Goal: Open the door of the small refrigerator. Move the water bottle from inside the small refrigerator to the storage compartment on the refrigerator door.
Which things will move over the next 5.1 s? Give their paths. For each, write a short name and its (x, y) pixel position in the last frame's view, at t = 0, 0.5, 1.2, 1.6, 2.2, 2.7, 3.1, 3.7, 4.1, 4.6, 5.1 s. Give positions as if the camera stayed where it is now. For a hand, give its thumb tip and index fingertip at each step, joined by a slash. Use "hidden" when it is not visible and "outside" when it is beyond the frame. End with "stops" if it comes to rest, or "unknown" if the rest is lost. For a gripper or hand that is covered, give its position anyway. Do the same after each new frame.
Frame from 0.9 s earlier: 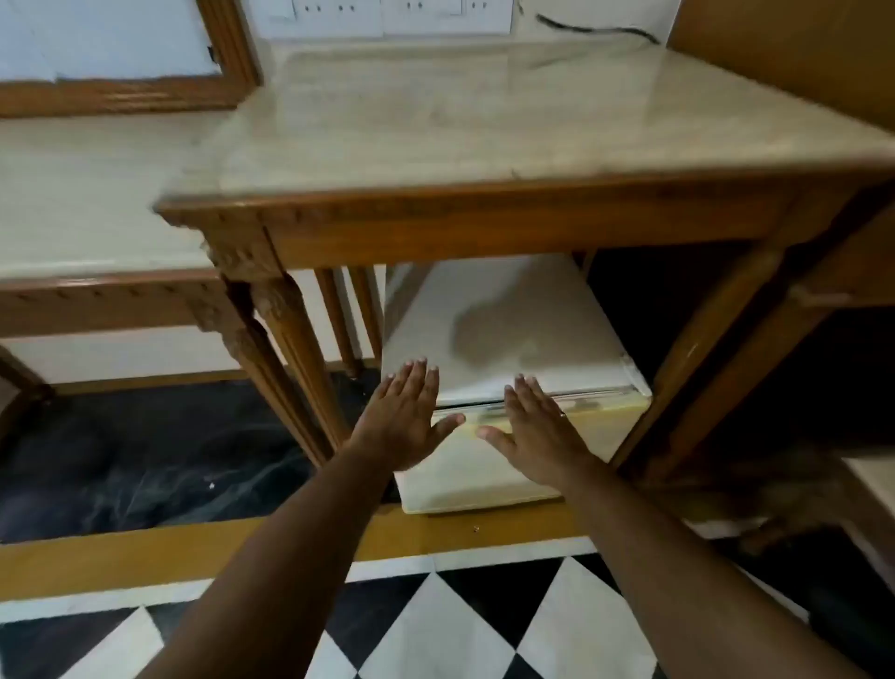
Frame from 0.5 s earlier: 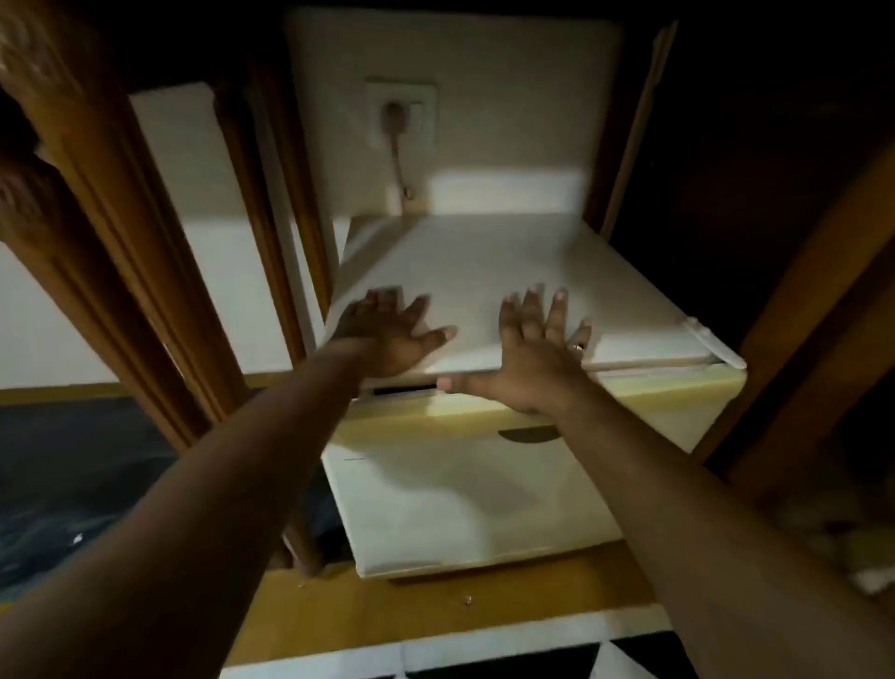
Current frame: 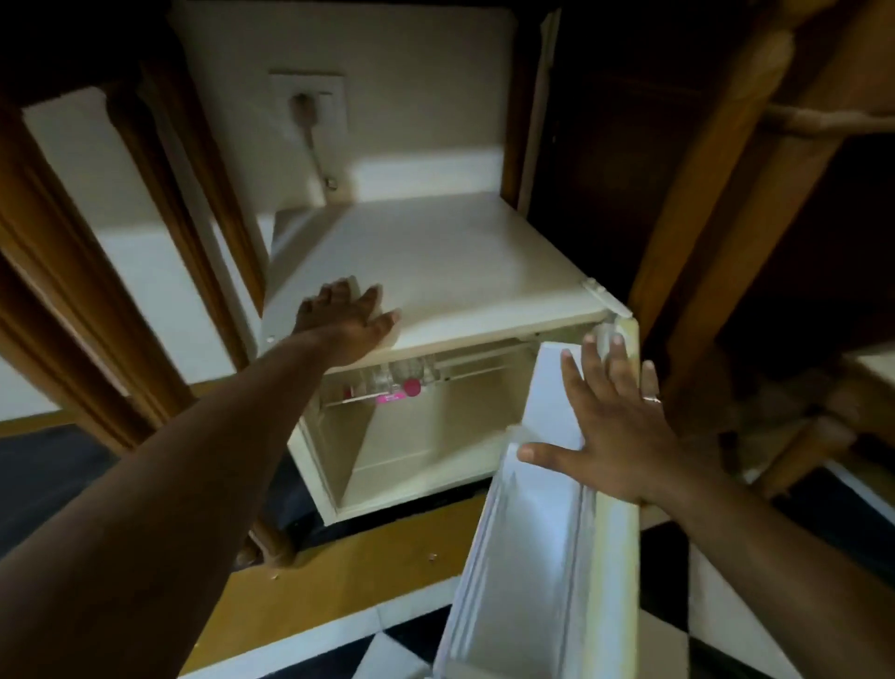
white mini refrigerator door: (562, 525) (763, 564) (766, 519) stops
clear water bottle with pink cap: hidden (627, 558) (627, 558) (644, 555) (589, 475) stops
clear water bottle with pink cap: (403, 377) (403, 377) (403, 377) (403, 377) (403, 377) (403, 377) (402, 377) (527, 479) (654, 514) (617, 508) (619, 502)
left hand: (396, 315)/(378, 285) (506, 311)/(493, 282) (513, 311)/(504, 285) (513, 311)/(503, 284) (513, 311)/(504, 283) (474, 302)/(466, 279) (476, 298)/(468, 273) (486, 301)/(475, 280) (478, 302)/(465, 284) stops
right hand: (522, 449)/(566, 346) (701, 445)/(767, 390) (645, 558)/(649, 530) (666, 586)/(677, 551) (593, 460)/(605, 433) (500, 410)/(514, 391) (395, 392)/(414, 369) (572, 447)/(581, 438) (681, 481)/(660, 458) (681, 508)/(668, 497) (624, 491)/(640, 462)

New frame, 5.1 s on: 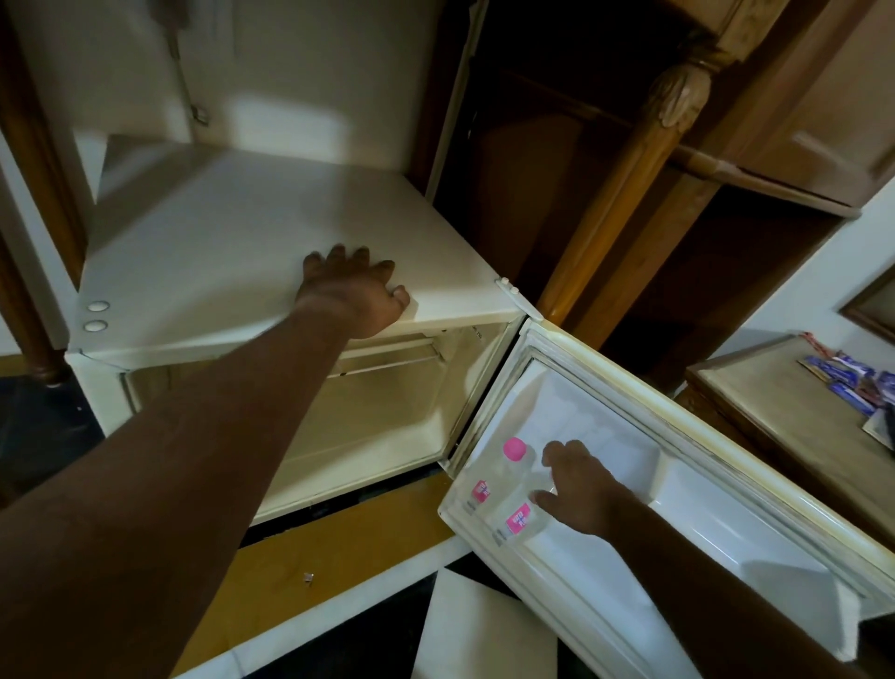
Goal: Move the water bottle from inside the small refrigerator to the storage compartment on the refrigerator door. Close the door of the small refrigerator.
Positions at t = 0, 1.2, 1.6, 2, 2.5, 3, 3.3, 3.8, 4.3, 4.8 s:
white mini refrigerator door: (646, 515) (646, 515) (646, 515) (646, 515) (646, 515) (646, 515) (646, 515) (646, 515) (646, 515) (672, 551)
clear water bottle with pink cap: hidden (286, 368) (307, 394) (331, 421) (364, 460) (566, 527) (555, 535) (559, 537) (566, 550) (566, 557)
right hand: (529, 494)/(543, 464) (329, 428)/(345, 418) unknown

